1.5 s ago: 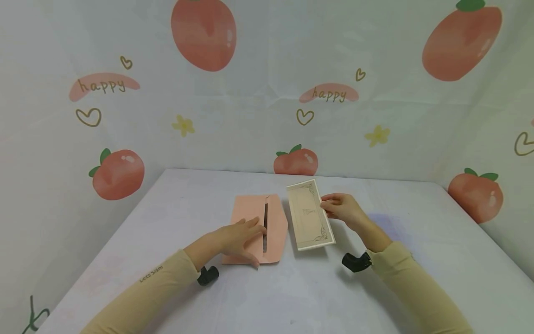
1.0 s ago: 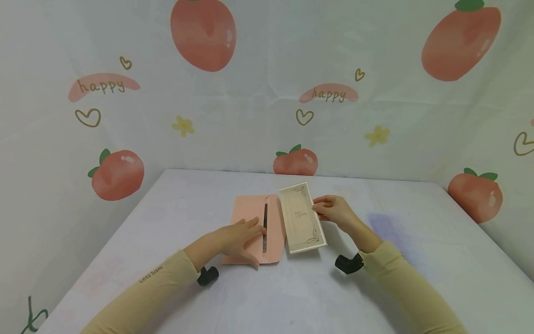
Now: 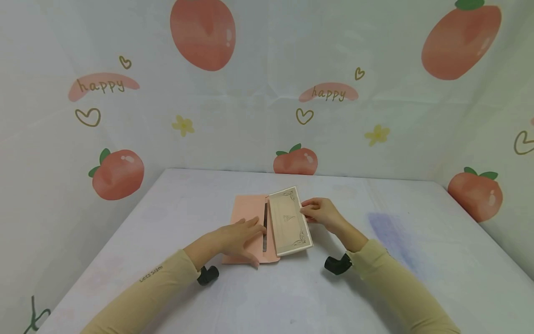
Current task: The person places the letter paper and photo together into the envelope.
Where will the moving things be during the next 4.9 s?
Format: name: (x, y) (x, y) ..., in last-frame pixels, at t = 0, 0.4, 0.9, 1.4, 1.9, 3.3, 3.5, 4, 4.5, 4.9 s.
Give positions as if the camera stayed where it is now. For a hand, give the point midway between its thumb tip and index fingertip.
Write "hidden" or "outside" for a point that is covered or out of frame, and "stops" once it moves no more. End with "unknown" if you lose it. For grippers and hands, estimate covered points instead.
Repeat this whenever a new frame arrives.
cream letter paper with ornate border: (289, 221) (287, 222) (284, 222) (283, 222) (283, 222) (277, 224) (277, 223) stops
right hand: (299, 209) (297, 211) (295, 211) (292, 212) (292, 211) (286, 213) (286, 213) (283, 214) stops

